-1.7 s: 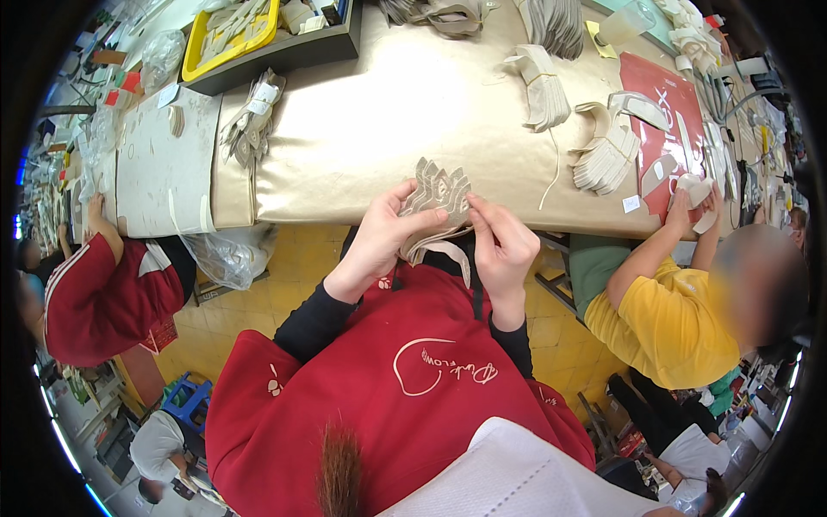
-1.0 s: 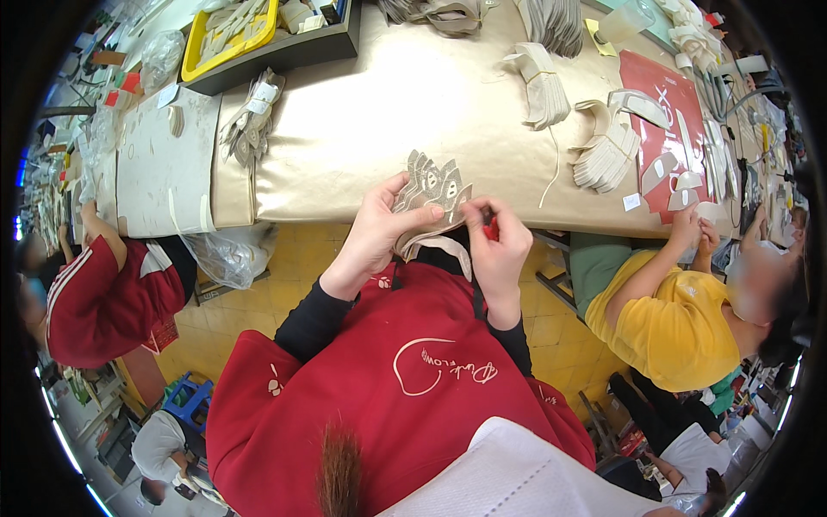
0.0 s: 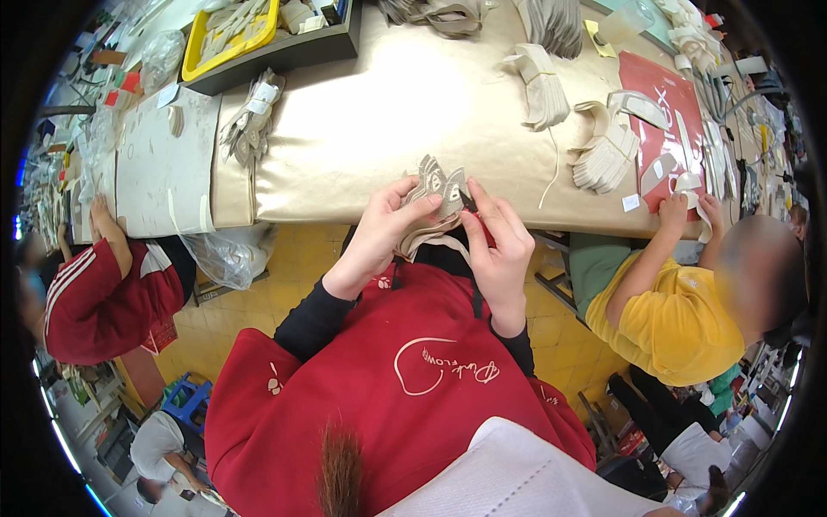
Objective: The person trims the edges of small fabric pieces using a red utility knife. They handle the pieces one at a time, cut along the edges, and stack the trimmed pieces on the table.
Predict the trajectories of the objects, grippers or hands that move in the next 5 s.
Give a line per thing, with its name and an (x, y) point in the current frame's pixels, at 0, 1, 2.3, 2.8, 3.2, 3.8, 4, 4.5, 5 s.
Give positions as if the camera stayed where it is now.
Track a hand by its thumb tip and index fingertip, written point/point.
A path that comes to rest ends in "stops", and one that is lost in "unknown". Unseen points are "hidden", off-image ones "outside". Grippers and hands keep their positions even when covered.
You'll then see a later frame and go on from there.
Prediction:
red thread snips: (478, 217) (468, 213) (508, 227) (508, 219) (466, 212) (466, 208) (466, 209) (468, 212) (474, 214)
left hand: (440, 200)/(444, 182) (440, 207)/(442, 193) (440, 208)/(441, 186) (433, 197)/(438, 177) (436, 203)/(439, 185) (436, 203)/(438, 188) (435, 205)/(437, 193) (436, 206)/(437, 197) (440, 207)/(442, 200)
right hand: (465, 213)/(470, 178) (463, 214)/(459, 180) (473, 217)/(488, 189) (486, 207)/(500, 181) (467, 212)/(462, 183) stops

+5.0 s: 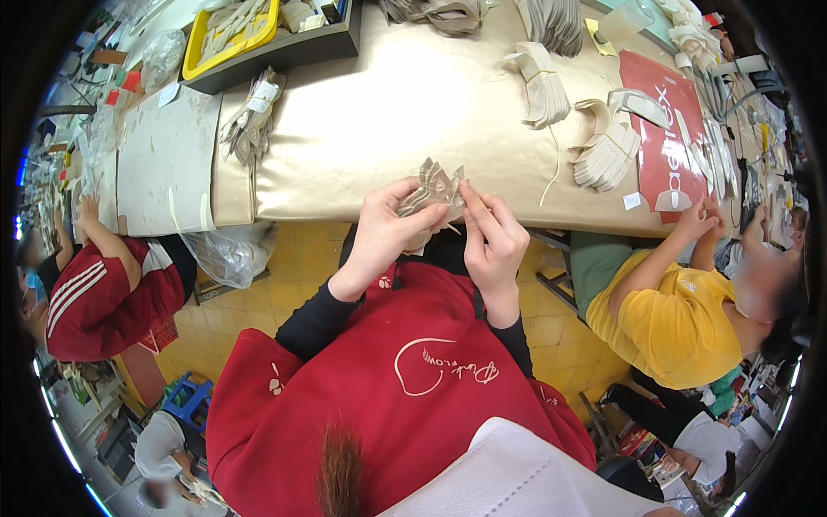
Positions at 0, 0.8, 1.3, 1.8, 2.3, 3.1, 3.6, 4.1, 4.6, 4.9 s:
bundle of beige fabric straps: (432, 199) (437, 206) (434, 202) (432, 204) (421, 210) (421, 215) (422, 214) (424, 201) stops
left hand: (440, 205)/(442, 197) (442, 205)/(443, 189) (441, 206)/(443, 195) (439, 207)/(442, 195) (428, 221)/(433, 210) (423, 223)/(427, 221) (423, 221)/(427, 219) (434, 203)/(440, 200) (438, 201)/(443, 199) (440, 202)/(447, 199)
right hand: (467, 209)/(463, 181) (484, 214)/(485, 185) (468, 207)/(465, 176) (470, 209)/(461, 186) (470, 222)/(469, 207) (466, 229)/(465, 216) (473, 227)/(471, 214) (461, 222)/(454, 194) (465, 220)/(450, 197) (466, 217)/(459, 195)

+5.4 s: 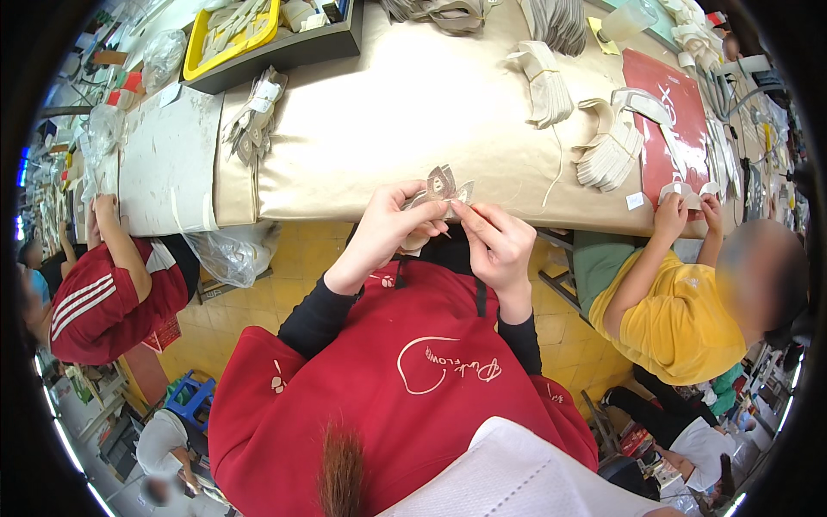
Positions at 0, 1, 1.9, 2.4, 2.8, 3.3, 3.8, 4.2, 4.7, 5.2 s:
bundle of beige fabric straps: (433, 199) (433, 199) (437, 215) (440, 216) (442, 215) (434, 205) (440, 212) (435, 216) (430, 229) (430, 229)
red thread snips: hidden hidden (463, 205) (483, 207) (498, 208) (516, 210) (485, 223) (502, 219) (454, 205) (452, 206)
left hand: (441, 205)/(449, 202) (441, 205)/(447, 203) (450, 208)/(459, 198) (450, 212)/(455, 189) (451, 210)/(457, 190) (437, 198)/(448, 183) (444, 206)/(453, 202) (446, 205)/(454, 202) (440, 201)/(448, 216) (439, 205)/(443, 223)
right hand: (468, 221)/(455, 199) (467, 221)/(455, 201) (468, 211)/(463, 186) (470, 217)/(455, 188) (475, 211)/(463, 190) (505, 201)/(516, 171) (460, 214)/(467, 215) (483, 207)/(493, 179) (459, 210)/(454, 184) (460, 211)/(450, 187)

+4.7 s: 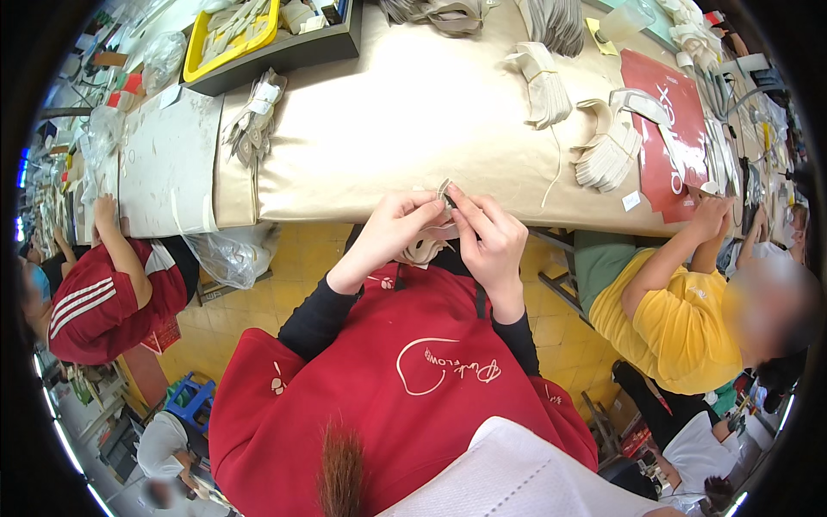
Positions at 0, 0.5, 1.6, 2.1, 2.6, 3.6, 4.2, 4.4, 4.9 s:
bundle of beige fabric straps: (429, 230) (429, 230) (433, 225) (430, 235) (430, 238) (433, 235) (425, 206) (397, 174) (390, 171)
red thread snips: (452, 206) (450, 206) (498, 216) (453, 208) hidden hidden (522, 184) (502, 167) (508, 153)
left hand: (439, 202)/(447, 217) (437, 206)/(442, 224) (442, 207)/(451, 208) (441, 205)/(452, 219) (441, 205)/(458, 196) (439, 201)/(455, 196) (409, 163)/(425, 155) (382, 121)/(377, 106) (368, 169)/(339, 141)
right hand: (458, 211)/(452, 184) (459, 212)/(449, 188) (488, 207)/(488, 182) (459, 214)/(452, 188) (462, 214)/(448, 189) (459, 215)/(447, 192) (512, 177)/(526, 156) (494, 171)/(506, 143) (492, 161)/(494, 142)

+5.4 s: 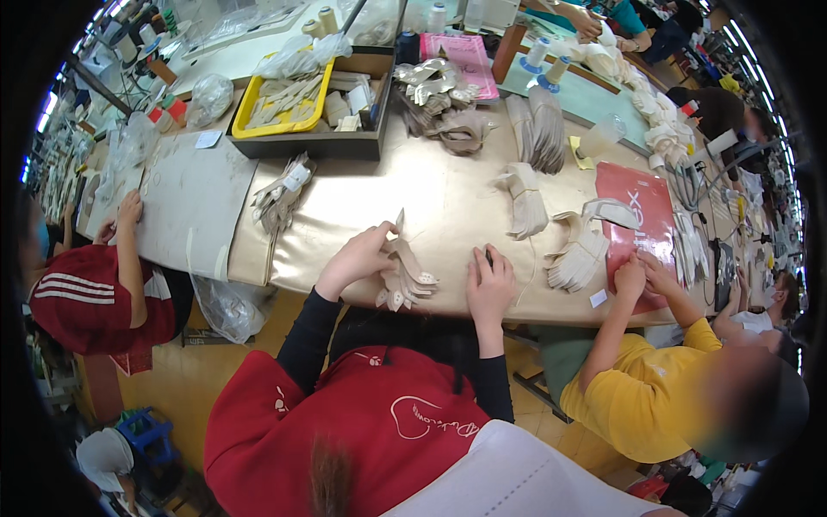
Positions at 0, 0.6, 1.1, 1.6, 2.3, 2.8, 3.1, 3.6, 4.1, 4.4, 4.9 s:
bundle of beige fabric straps: (403, 268) (401, 211) (447, 88) (441, 101) stops
red thread snips: (490, 258) (489, 258) (488, 257) (490, 270) (487, 271) (483, 282) stops
bundle of metallic beige fabric straps: (284, 194) (284, 194) (284, 194) (284, 194) (278, 196) (389, 262) (403, 271) (387, 278) (401, 289) (405, 306) (412, 319)
small white paper label: (297, 177) (297, 177) (297, 177) (297, 177) (298, 173) (393, 243) (400, 271) (384, 275) (397, 256) (405, 285) (421, 298)
left hand: (394, 262)/(394, 235) (388, 194)/(393, 174) (445, 92)/(454, 69) (390, 226)/(385, 199) (303, 180)/(285, 158) (404, 267)/(396, 244) (411, 289)/(395, 264) (387, 281)/(393, 262) (398, 275)/(421, 271) (405, 307)/(421, 286) (412, 327)/(432, 310)

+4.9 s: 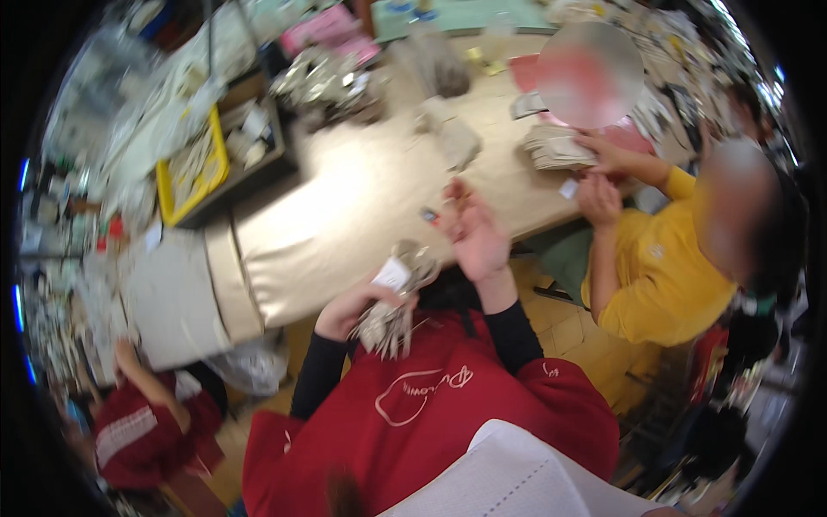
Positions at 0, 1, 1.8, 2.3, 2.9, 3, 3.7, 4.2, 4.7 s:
bundle of metallic beige fabric straps: (394, 295) (355, 274) (353, 268) (340, 261) (342, 263) (340, 263) (334, 258) (341, 261) (350, 258)
small white paper label: (392, 273) (352, 255) (370, 236) (377, 171) stops
left hand: (397, 302)/(410, 277) (370, 272)/(366, 239) (369, 266)/(363, 238) (344, 253)/(344, 234) (347, 253)/(348, 235) (345, 253)/(347, 235) (338, 251)/(338, 230) (348, 253)/(347, 235) (360, 263)/(357, 245)
right hand: (479, 198)/(452, 179) (439, 198)/(429, 171) (384, 224)/(382, 217) (395, 211)/(407, 171) (370, 242)/(366, 218) (371, 240)/(366, 220) (377, 248)/(369, 224) (373, 258)/(366, 229) (378, 251)/(379, 219)

